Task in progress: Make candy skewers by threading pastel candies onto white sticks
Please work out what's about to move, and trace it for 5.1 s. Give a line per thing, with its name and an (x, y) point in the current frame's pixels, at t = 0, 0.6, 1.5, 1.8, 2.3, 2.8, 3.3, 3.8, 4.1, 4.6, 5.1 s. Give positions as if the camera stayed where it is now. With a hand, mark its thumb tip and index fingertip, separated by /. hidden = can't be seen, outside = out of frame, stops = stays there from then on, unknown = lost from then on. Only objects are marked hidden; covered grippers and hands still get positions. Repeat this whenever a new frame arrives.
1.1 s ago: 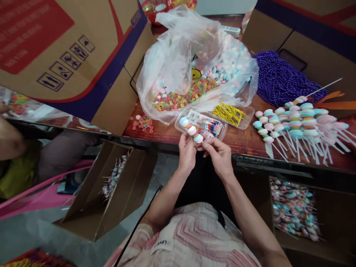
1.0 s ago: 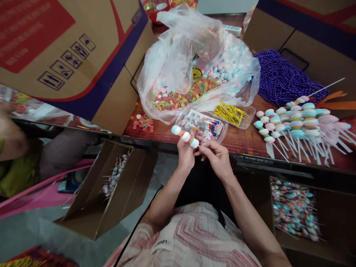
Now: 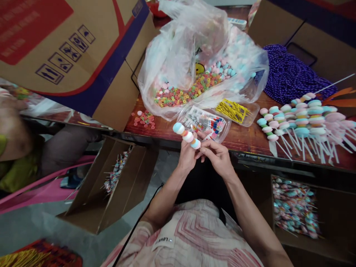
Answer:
pastel candy skewer with blue ends: (188, 136) (191, 134) (190, 133) (201, 128) (220, 141) (216, 145) (212, 145) (209, 145) (208, 147) (204, 149) (204, 148)
clear printed candy wrapper: (197, 134) (195, 134) (192, 134) (189, 131) (187, 131) (186, 130) (190, 132) (190, 132) (191, 134) stops
left hand: (200, 131)/(203, 134) (198, 134)/(197, 140) (193, 134)/(190, 136) (190, 130)/(188, 135) (184, 127)/(184, 132) (184, 126)/(183, 133) (188, 128)/(186, 133) (187, 129)/(187, 133) (189, 130)/(189, 134) (196, 134)/(197, 136) (198, 136)/(199, 136)
right hand: (199, 148)/(198, 153) (201, 146)/(203, 150) (202, 145)/(203, 149) (211, 142)/(211, 145) (232, 155)/(229, 155) (231, 158)/(228, 158) (226, 158)/(224, 159) (222, 157)/(221, 160) (221, 158)/(219, 162) (216, 161)/(215, 168) (216, 159)/(216, 166)

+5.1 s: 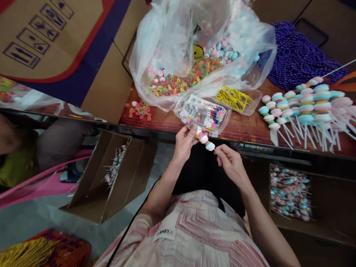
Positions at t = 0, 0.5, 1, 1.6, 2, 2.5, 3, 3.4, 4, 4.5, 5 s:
pastel candy skewer with blue ends: (204, 139) (198, 137) (198, 137) (198, 139) (198, 140) (199, 140) (200, 138) (197, 139) (195, 136) (194, 128) (192, 131)
left hand: (198, 125)/(198, 126) (193, 124)/(195, 126) (197, 127)/(196, 127) (192, 126)/(194, 127) (192, 126)/(195, 129) (196, 129)/(199, 131) (200, 132)/(201, 134) (197, 129)/(200, 132) (197, 132)/(200, 135) (199, 136)/(201, 137) (201, 140)/(203, 140)
right hand: (217, 149)/(216, 156) (208, 150)/(207, 156) (205, 150)/(205, 156) (205, 152)/(204, 157) (204, 154)/(204, 159) (204, 154)/(204, 159) (204, 146)/(202, 154) (203, 149)/(201, 155) (205, 154)/(203, 159) (203, 150)/(200, 156) (202, 153)/(201, 159)

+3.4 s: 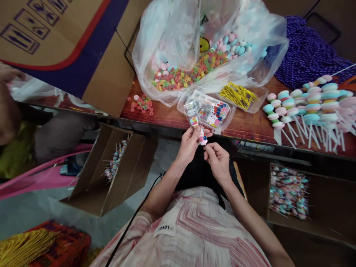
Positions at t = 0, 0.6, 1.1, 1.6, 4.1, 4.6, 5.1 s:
pastel candy skewer with blue ends: (201, 135) (198, 132) (198, 124) (195, 127) (211, 118) (210, 122) (214, 123)
clear printed candy wrapper: (196, 125) (193, 124) (197, 123) (195, 127) (211, 117) (211, 121) (215, 121)
gold twist tie: hidden hidden hidden hidden (211, 127) (205, 140) (206, 137)
left hand: (202, 125)/(203, 129) (201, 128)/(203, 131) (203, 132)/(205, 133) (205, 136)/(207, 137) (207, 132)/(202, 134) (207, 134)/(203, 139) (209, 138)/(206, 137)
right hand: (206, 146)/(204, 151) (208, 151)/(206, 156) (207, 147)/(203, 153) (205, 149)/(204, 156) (208, 134)/(208, 138) (206, 139)/(209, 142) (208, 139)/(211, 144)

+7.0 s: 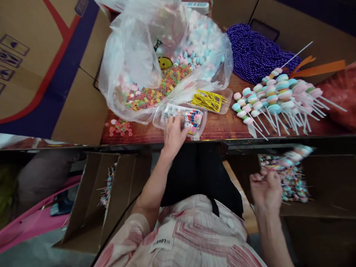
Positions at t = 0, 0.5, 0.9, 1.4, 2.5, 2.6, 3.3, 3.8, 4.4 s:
clear printed candy wrapper: (187, 118) (187, 119) (184, 135) (182, 142) (197, 143) (199, 142) (180, 139) (176, 139) (175, 144)
pastel candy skewer with green ring: (241, 113) (241, 113) (241, 113) (241, 113) (241, 113) (241, 113) (240, 117) (208, 143) (197, 151)
left hand: (190, 129)/(187, 125) (185, 122)/(181, 123) (184, 135)/(180, 138) (181, 139)/(178, 144) (193, 138)/(190, 143) (194, 138)/(191, 143) (172, 133)/(172, 138) (168, 133)/(170, 139) (170, 136)/(171, 140)
right hand: (268, 169)/(268, 171) (233, 148)/(233, 145) (195, 134)/(194, 136) (192, 143)/(193, 145) (212, 139)/(212, 149) (216, 136)/(215, 144) (250, 129)/(247, 130) (223, 152)/(221, 153) (212, 156)/(210, 158)

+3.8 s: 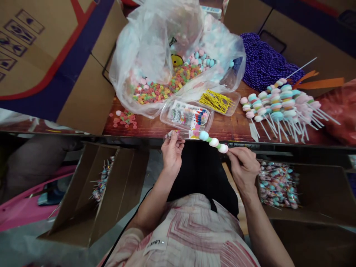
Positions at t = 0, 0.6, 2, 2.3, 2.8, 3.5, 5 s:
clear printed candy wrapper: (184, 135) (182, 140) (177, 139) (178, 138) (176, 137) (177, 137) (178, 141)
pastel candy skewer with green ring: (214, 142) (202, 149) (194, 147) (192, 149) (189, 148) (188, 148) (185, 151)
left hand: (176, 129)/(176, 135) (177, 132)/(177, 136) (184, 139)/(182, 137) (183, 139)/(182, 137) (182, 138)/(182, 137) (184, 139)/(184, 140) (181, 138)/(186, 142)
right hand: (228, 152)/(226, 153) (217, 155)/(214, 157) (206, 158)/(202, 161) (202, 161)/(200, 164) (200, 161)/(196, 164) (197, 161)/(196, 153) (192, 163)/(189, 162)

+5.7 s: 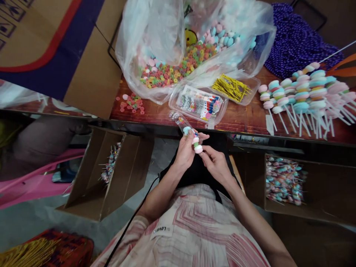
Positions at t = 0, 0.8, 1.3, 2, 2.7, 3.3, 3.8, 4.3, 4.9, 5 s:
pastel candy skewer with green ring: (194, 140) (196, 139) (194, 139) (196, 139) (196, 137) (193, 140) (192, 139) (190, 135) (187, 127) (186, 124)
left hand: (192, 127)/(197, 133) (188, 128)/(189, 127) (189, 128)/(189, 129) (193, 129)/(196, 132) (188, 126)/(193, 130) (182, 126)/(186, 130) (187, 128)/(192, 133) (192, 130)/(197, 135) (193, 132)/(196, 133) (194, 133)/(198, 134)
right hand: (200, 152)/(195, 151) (205, 151)/(202, 148) (201, 153)/(198, 142) (203, 151)/(199, 140) (202, 149)/(203, 155) (204, 152)/(202, 154) (200, 150)/(200, 156) (199, 146)/(201, 155) (198, 149)/(198, 157) (197, 147)/(196, 156)

